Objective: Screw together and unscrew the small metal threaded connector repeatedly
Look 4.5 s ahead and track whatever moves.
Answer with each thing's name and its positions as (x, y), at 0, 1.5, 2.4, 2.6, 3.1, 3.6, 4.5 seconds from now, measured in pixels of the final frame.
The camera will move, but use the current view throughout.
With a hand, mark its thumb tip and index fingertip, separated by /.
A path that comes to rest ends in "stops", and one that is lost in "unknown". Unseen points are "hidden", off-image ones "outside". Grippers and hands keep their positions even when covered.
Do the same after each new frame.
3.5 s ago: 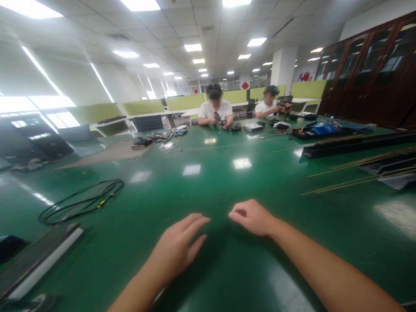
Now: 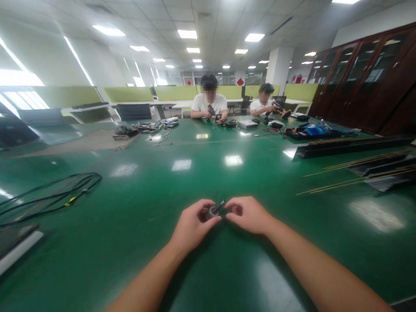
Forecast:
small metal threaded connector: (214, 211) (218, 217) (220, 220) (221, 220) (221, 219) stops
left hand: (219, 218)/(216, 207) (223, 224)/(216, 217) (224, 225)/(218, 220) (224, 228)/(219, 220) (223, 224)/(221, 219) (221, 223)/(219, 216) (220, 222)/(218, 216)
right hand: (228, 215)/(225, 210) (229, 223)/(223, 215) (230, 223)/(225, 221) (229, 223)/(226, 222) (229, 224)/(226, 220) (228, 222)/(225, 219) (228, 220)/(227, 218)

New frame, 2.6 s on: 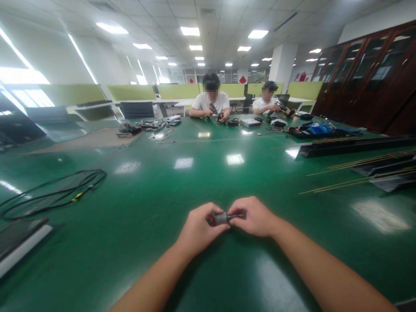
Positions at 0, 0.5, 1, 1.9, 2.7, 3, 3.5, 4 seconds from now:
small metal threaded connector: (224, 218) (224, 217) (223, 215) (222, 215) (221, 214) (220, 213) (218, 212) (217, 210)
left hand: (227, 226)/(222, 218) (225, 222)/(223, 217) (224, 221)/(222, 214) (223, 220)/(221, 214) (221, 220)/(220, 213) (219, 219)/(218, 212) stops
right hand: (232, 221)/(229, 220) (232, 222)/(228, 218) (231, 220)/(228, 217) (231, 218)/(229, 216) (231, 217)/(231, 215) (232, 216)/(231, 214) (234, 214)/(232, 213) (235, 213)/(234, 211)

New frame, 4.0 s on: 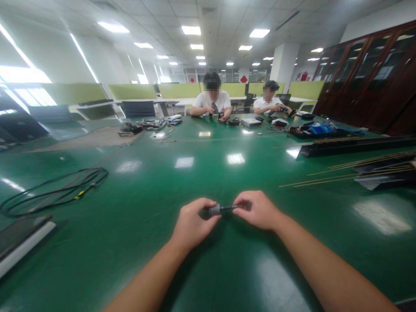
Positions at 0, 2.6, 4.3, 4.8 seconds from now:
left hand: (218, 215)/(216, 208) (186, 242)/(191, 230) unknown

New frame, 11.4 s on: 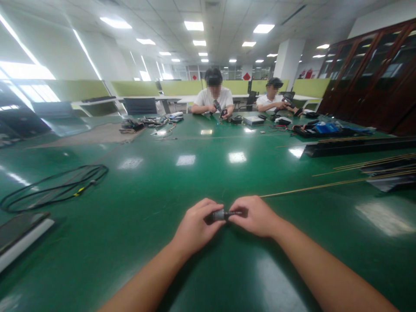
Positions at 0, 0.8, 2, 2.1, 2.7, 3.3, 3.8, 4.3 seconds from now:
small metal threaded connector: (221, 215) (219, 213) (217, 211) (217, 211) (208, 203) hidden hidden hidden
left hand: (222, 220)/(225, 210) (220, 218)/(223, 208) (218, 217)/(222, 206) (218, 217)/(221, 206) (213, 208)/(210, 199) unknown
right hand: (231, 218)/(231, 217) (233, 216)/(232, 216) (236, 214)/(235, 212) (236, 214)/(235, 213) (238, 209)/(237, 207) (237, 208)/(236, 206) (234, 211)/(234, 208) (230, 223)/(230, 218)

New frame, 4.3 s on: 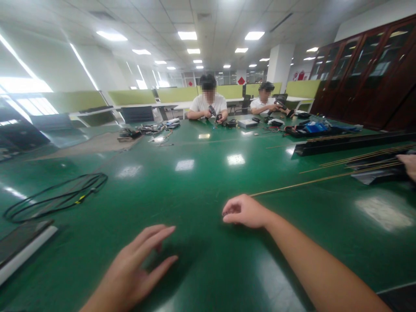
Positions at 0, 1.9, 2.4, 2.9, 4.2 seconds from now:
right hand: (223, 221)/(223, 216) (222, 227)/(218, 213) (222, 228)/(218, 214) (222, 222)/(220, 213) (224, 216)/(235, 217)

